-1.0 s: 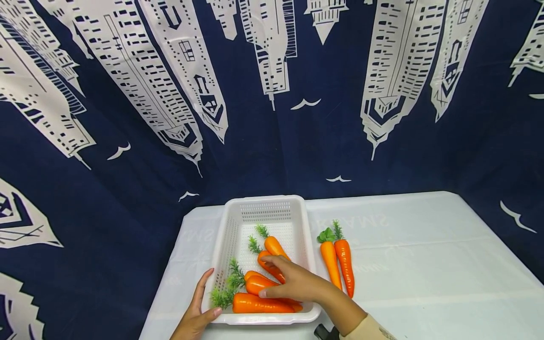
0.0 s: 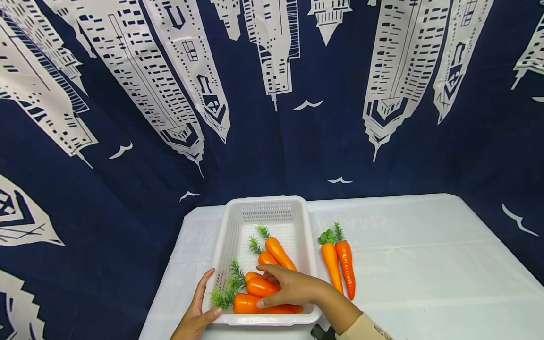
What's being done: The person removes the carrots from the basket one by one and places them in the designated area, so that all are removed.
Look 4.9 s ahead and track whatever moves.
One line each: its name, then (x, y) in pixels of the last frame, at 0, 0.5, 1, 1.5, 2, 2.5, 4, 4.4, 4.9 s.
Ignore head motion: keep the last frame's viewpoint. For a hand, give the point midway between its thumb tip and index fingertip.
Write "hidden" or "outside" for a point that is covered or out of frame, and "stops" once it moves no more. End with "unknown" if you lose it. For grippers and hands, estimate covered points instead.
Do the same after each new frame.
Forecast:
orange toy carrot with green top: (266, 288) (266, 288) (266, 288) (266, 287) (265, 291) (264, 288) (270, 262) (276, 257) (289, 245)
right hand: (263, 285) (263, 285) (264, 288) (262, 289) (264, 288) (265, 285) (276, 258) (282, 252) (296, 243)

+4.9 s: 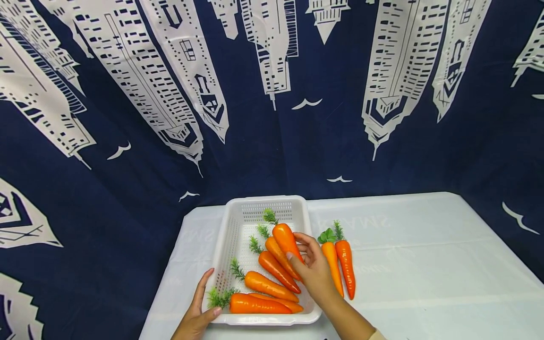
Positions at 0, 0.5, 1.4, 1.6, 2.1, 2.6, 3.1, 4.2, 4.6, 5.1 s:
orange toy carrot with green top: (288, 245) (319, 241) (336, 247) (344, 248) (356, 251) (362, 253) (361, 257) (359, 260) (358, 262) (352, 268)
right hand: (296, 243) (326, 242) (346, 247) (353, 246) (368, 249) (374, 251) (375, 253) (372, 258) (369, 259) (366, 262)

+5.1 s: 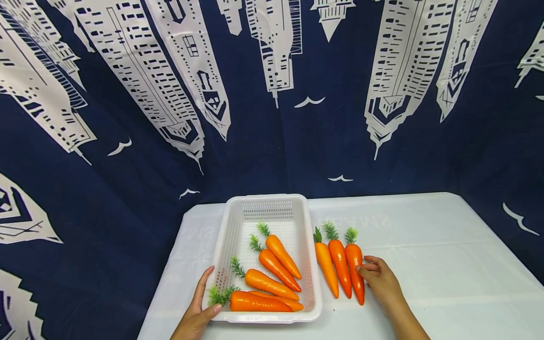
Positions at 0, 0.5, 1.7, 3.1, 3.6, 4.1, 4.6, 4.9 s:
right hand: (366, 261) (363, 260) (374, 254) (345, 256) (330, 261) (316, 268) (297, 276) (285, 281)

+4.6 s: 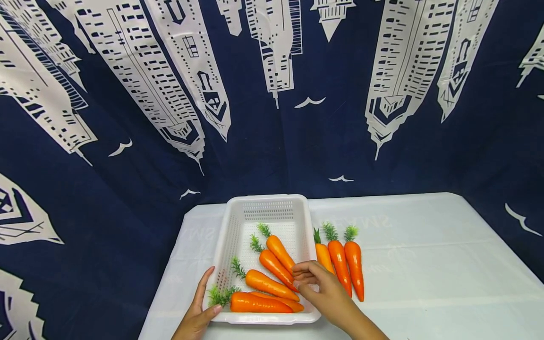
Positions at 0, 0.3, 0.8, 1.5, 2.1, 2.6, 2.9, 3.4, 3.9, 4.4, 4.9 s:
orange toy carrot with green top: (257, 302) (257, 302) (257, 302) (257, 302) (257, 302) (255, 302) (255, 302) (255, 302) (257, 301) (257, 300) (257, 291)
right hand: (297, 277) (286, 282) (273, 288) (262, 296) (260, 297) (260, 299) (260, 300) (259, 305) (266, 307) (267, 305) (264, 294)

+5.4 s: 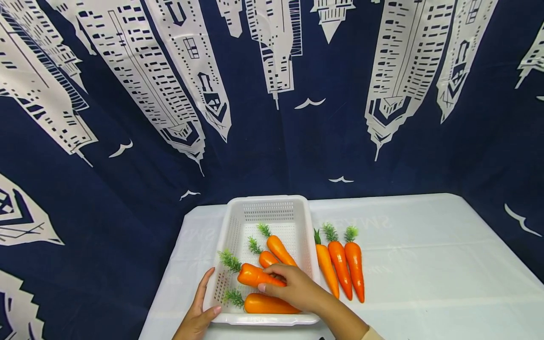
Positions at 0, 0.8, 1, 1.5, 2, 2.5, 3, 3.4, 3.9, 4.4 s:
orange toy carrot with green top: (261, 280) (266, 270) (269, 265) (278, 257) (286, 251) (308, 243) (325, 249) (332, 248) (340, 251) (351, 252)
right hand: (265, 282) (271, 271) (274, 268) (283, 258) (291, 253) (313, 247) (330, 250) (338, 251) (346, 251) (357, 251)

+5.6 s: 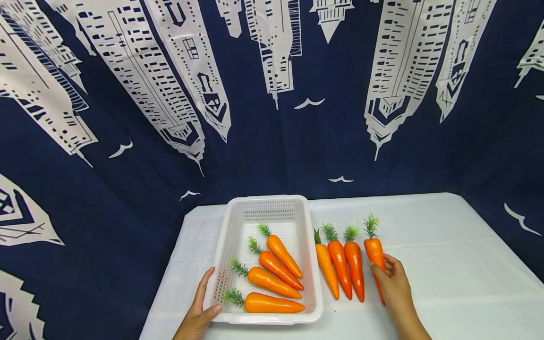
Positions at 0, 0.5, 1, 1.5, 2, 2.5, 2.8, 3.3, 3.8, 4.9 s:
right hand: (382, 256) (387, 259) (386, 257) (382, 259) (382, 259) (386, 258) (389, 257) (388, 252) (377, 251) (346, 261)

